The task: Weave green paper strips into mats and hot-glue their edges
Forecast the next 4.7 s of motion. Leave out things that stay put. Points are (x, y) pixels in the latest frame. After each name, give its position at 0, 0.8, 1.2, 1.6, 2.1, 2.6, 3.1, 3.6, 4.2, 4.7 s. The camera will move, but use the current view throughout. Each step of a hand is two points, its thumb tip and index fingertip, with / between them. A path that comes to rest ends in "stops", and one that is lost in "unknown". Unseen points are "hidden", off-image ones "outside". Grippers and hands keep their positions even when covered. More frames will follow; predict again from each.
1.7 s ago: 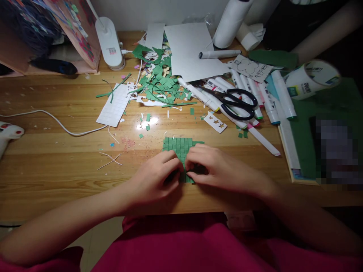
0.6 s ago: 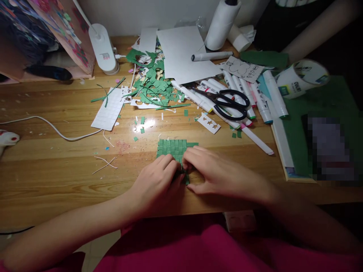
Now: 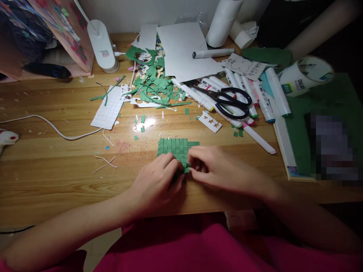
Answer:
left hand: (183, 175)/(181, 174) (184, 177)/(180, 174) (187, 179)/(178, 177) (187, 179)/(176, 180) (185, 207)/(186, 186) (192, 213)/(185, 185) (193, 213)/(185, 185) (194, 214)/(184, 186) (180, 207)/(185, 188) (180, 208)/(185, 186)
right hand: (192, 168)/(195, 171) (193, 171)/(190, 174) (187, 173)/(189, 175) (186, 175)/(191, 177) (186, 173)/(190, 170) (187, 171)/(189, 169) (188, 171)/(186, 170) (176, 172)/(176, 170) (169, 174)/(163, 168) (169, 175)/(163, 168)

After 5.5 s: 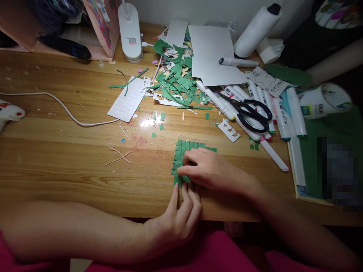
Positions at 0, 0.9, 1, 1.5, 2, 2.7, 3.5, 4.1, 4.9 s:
white and orange hot glue gun: (5, 114) (5, 114) (5, 114) (5, 114) (5, 114) (6, 119) (218, 192) (228, 209) (218, 218)
woven green paper mat: (190, 162) (190, 162) (190, 163) (189, 161) (196, 169) (191, 187) (191, 187) (193, 173) (196, 170)
left hand: (194, 212)/(199, 189) (191, 215)/(199, 193) (192, 216)/(199, 192) (193, 216)/(200, 193) (200, 206)/(198, 192) outside outside/(215, 263) (174, 187)/(175, 174) (176, 169)/(175, 172)
right hand: (184, 173)/(178, 174) (185, 176)/(175, 175) (185, 176)/(175, 175) (185, 174)/(175, 174) (208, 150)/(196, 151) (225, 171)/(207, 154) (210, 249)/(190, 203) (210, 230)/(198, 245) (203, 237)/(193, 262)

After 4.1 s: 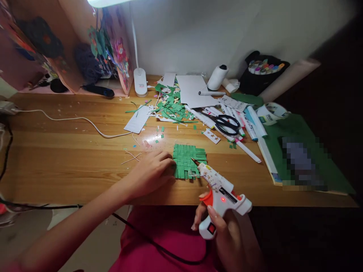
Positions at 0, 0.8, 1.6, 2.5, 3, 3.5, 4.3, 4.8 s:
white and orange hot glue gun: (221, 196) (213, 204) (209, 193) (212, 194) (229, 201) (232, 206) (214, 198) (214, 196)
left hand: (175, 177)/(175, 167) (175, 163)/(175, 166) (174, 162)/(175, 166) (174, 163)/(176, 166) (175, 167)/(175, 166) (183, 181)/(176, 164) (180, 160)/(181, 163) (180, 161)/(181, 165)
right hand: (205, 205)/(198, 223) (199, 210)/(195, 238) (195, 200)/(197, 224) (198, 201)/(194, 223) (215, 205)/(205, 205) (215, 211)/(203, 210) (203, 206)/(198, 227) (203, 205)/(202, 228)

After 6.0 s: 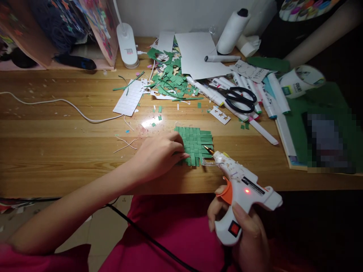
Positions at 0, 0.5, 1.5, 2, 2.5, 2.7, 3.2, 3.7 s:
white and orange hot glue gun: (244, 189) (247, 193) (232, 190) (230, 187) (233, 190) (245, 196) (257, 201) (260, 200)
left hand: (187, 156)/(183, 158) (186, 156)/(183, 154) (189, 145)/(191, 148) (189, 146)/(189, 148) (189, 149)/(190, 152) (190, 152)/(191, 154) (197, 158)/(190, 161) (193, 160)/(192, 155)
right hand: (230, 200)/(217, 196) (233, 202)/(218, 199) (221, 200)/(215, 214) (219, 197)/(216, 222) (222, 201)/(214, 206) (230, 203)/(222, 204) (242, 210)/(227, 201) (245, 207)/(228, 201)

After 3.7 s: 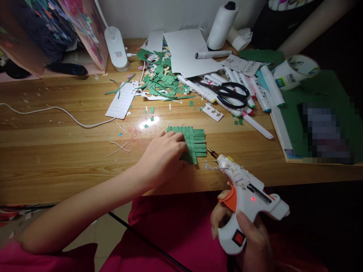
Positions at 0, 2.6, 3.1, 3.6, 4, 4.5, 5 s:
white and orange hot glue gun: (250, 197) hidden hidden (224, 175) (92, 140) (45, 140) (34, 138)
woven green paper mat: (188, 144) (186, 142) (187, 141) (185, 145) (175, 148) (180, 145) (179, 145)
left hand: (186, 160)/(185, 154) (194, 160)/(192, 161) (193, 164)/(196, 159) (208, 233)/(198, 188) (78, 176)/(79, 165) (34, 166)/(30, 162) (78, 160)/(74, 141)

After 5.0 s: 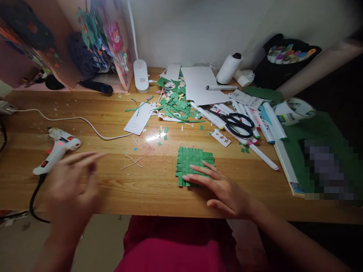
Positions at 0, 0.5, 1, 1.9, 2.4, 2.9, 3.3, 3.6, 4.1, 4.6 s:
left hand: (98, 170)/(100, 153) (188, 163)/(192, 165) stops
right hand: (203, 205)/(186, 177) (205, 201)/(186, 179) (200, 200)/(186, 177) (207, 202)/(189, 183) (199, 204)/(185, 180) (208, 204)/(190, 182) (207, 200)/(192, 177) (207, 189)/(192, 177) (191, 174)/(190, 175) (190, 174)/(189, 176)

